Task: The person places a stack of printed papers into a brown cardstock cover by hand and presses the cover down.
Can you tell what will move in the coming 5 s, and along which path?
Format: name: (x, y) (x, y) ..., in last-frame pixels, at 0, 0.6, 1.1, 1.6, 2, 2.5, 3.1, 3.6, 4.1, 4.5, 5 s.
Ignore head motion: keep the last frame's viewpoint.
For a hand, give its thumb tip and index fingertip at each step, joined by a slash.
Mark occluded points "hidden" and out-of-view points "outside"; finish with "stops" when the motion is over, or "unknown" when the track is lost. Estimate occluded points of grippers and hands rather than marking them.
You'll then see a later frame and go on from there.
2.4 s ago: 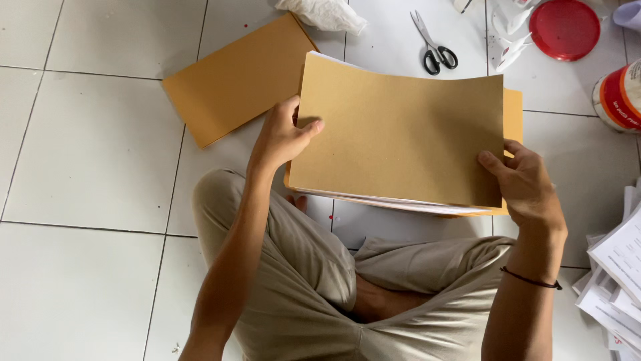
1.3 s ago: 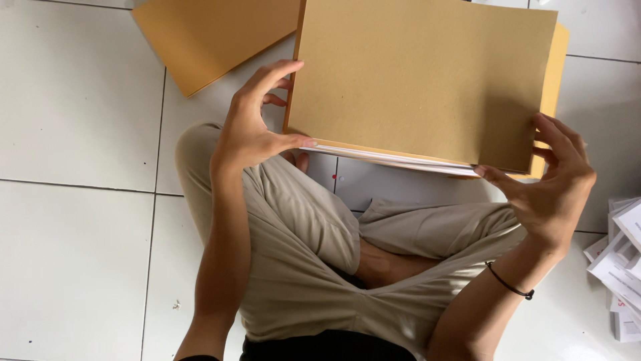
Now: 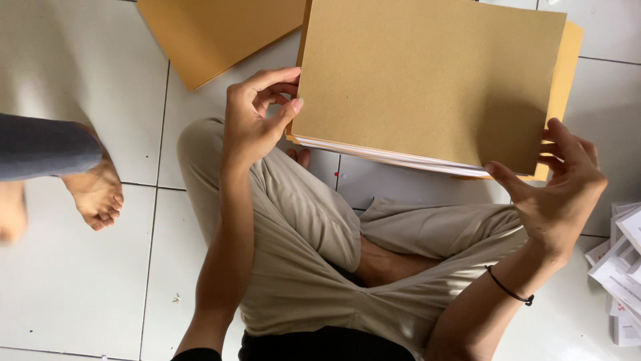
printed paper stack with tan backing: (426, 80) (426, 82) (427, 81) (425, 79) (422, 90) (424, 103) (430, 106) (429, 99) (436, 99) (440, 98) (434, 94)
left hand: (301, 106)/(301, 78) (300, 107)/(299, 80) (300, 108)/(300, 81) (310, 118)/(301, 74) (309, 146)/(309, 79) (309, 152)/(303, 79) (310, 150)/(304, 75) (305, 114)/(300, 68) (307, 102)/(299, 70) stops
right hand: (489, 173)/(552, 127) (490, 171)/(551, 128) (489, 172)/(549, 126) (488, 175)/(554, 126) (501, 181)/(561, 135) (510, 180)/(559, 143) (513, 176)/(552, 147) (569, 168)/(570, 156) (551, 162)/(560, 199) (546, 167)/(573, 205) (545, 166)/(539, 182)

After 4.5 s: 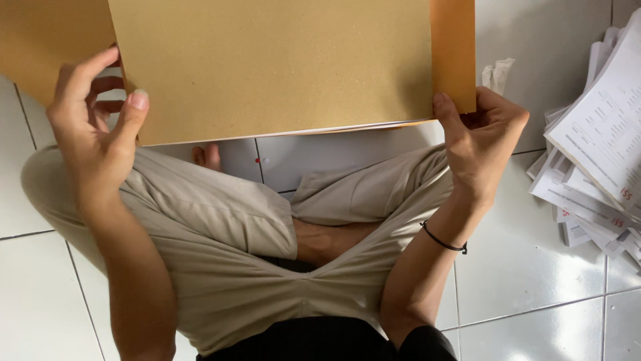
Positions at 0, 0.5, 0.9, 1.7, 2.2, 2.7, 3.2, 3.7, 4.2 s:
printed paper stack with tan backing: (277, 55) (277, 51) (277, 49) (275, 39) (264, 31) (250, 33) (267, 33) (275, 29) (276, 31)
orange-brown cardstock cover sheet: (48, 32) (48, 32) (48, 32) (48, 32) (48, 32) (48, 32) (48, 32) (48, 32) outside
left hand: (141, 97)/(119, 60) (139, 96)/(121, 60) (138, 97)/(120, 60) (170, 149)/(114, 60) (98, 107)/(87, 30) (53, 74)/(66, 3) (75, 65)/(178, 66) (99, 56)/(184, 73) (151, 45)/(132, 13)
right hand: (441, 103)/(473, 139) (441, 102)/(440, 121) (442, 104)/(441, 121) (439, 101)/(464, 69) (378, 130)/(421, 59) (388, 96)/(410, 61) (377, 103)/(390, 67) (379, 99)/(402, 62) (368, 98)/(367, 89)

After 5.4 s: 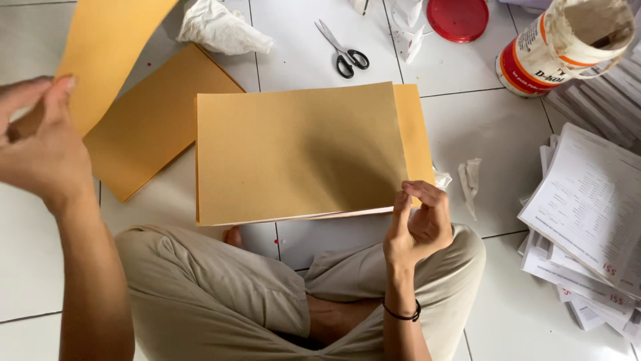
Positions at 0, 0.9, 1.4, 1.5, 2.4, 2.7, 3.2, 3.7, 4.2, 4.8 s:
orange-brown cardstock cover sheet: (112, 45) (361, 165) (323, 164) (319, 164) (290, 161) (286, 157) (288, 154) (295, 155) (291, 154) (284, 155)
left hand: (66, 82)/(47, 89) (205, 230)/(192, 228) (224, 202)/(194, 187) (215, 197)/(197, 185) (206, 201)/(195, 196) (206, 198)/(199, 196) stops
right hand: (410, 196)/(406, 196) (436, 196)/(494, 175) (429, 189)/(443, 183) (425, 189)/(439, 180) (415, 190)/(433, 173) (415, 190)/(434, 172) (414, 190)/(438, 173) stops

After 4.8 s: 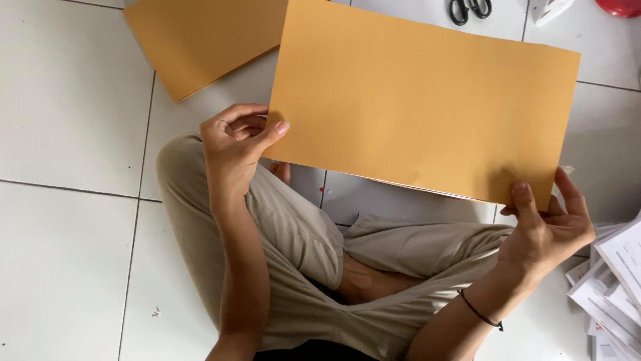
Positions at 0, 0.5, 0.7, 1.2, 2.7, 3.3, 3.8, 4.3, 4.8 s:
orange-brown cardstock cover sheet: (421, 105) (414, 105) (412, 102) (409, 98) (558, 102) stops
printed paper stack with tan backing: (623, 259) (623, 259) (623, 259) (623, 259) hidden outside outside (616, 139) (471, 107)
left hand: (288, 129)/(276, 118) (293, 130)/(279, 115) (292, 128)/(274, 114) (413, 133)/(437, 88) (606, 279)/(622, 283) outside/(622, 355) outside/(478, 296) (366, 144)/(333, 145) (325, 113)/(317, 90)
right hand: (520, 189)/(554, 177) (289, 131)/(306, 85) (383, 124)/(416, 73) (474, 125)/(519, 84) unknown

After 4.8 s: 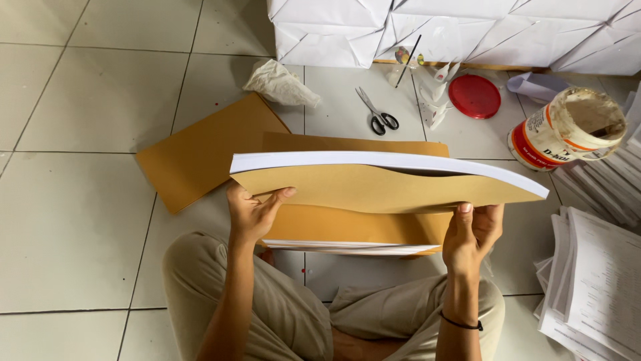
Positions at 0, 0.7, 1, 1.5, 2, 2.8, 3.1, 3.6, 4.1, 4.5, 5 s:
printed paper stack with tan backing: (381, 180) (378, 203) (380, 197) (362, 162) (357, 180) (344, 183) (342, 182) (344, 188) stops
left hand: (290, 198)/(283, 184) (291, 200)/(279, 190) (292, 197)/(281, 198) (295, 172)/(291, 153) (284, 193)/(269, 198) (280, 241)/(265, 180) (275, 249)/(272, 203) (275, 245)/(272, 212) (273, 247)/(268, 210) stops
right hand: (470, 207)/(481, 190) (437, 212)/(452, 206) (442, 211)/(453, 205) (445, 194)/(449, 188) (428, 204)/(430, 198) (422, 220)/(437, 197) (412, 242)/(435, 204) (413, 252)/(436, 217) (415, 251)/(436, 218) (413, 251)/(438, 219) (430, 256)/(447, 232)

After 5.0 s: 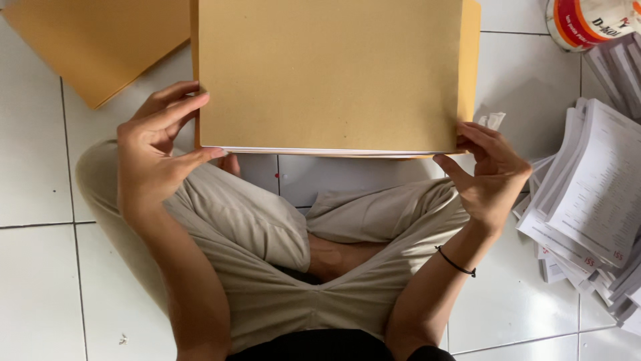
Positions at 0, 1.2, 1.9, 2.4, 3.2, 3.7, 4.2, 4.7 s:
left hand: (226, 156)/(204, 101) (215, 160)/(194, 98) (217, 162)/(198, 100) (223, 159)/(199, 98) (202, 100)/(184, 51) (216, 102)/(181, 46) (214, 97)/(179, 42) outside

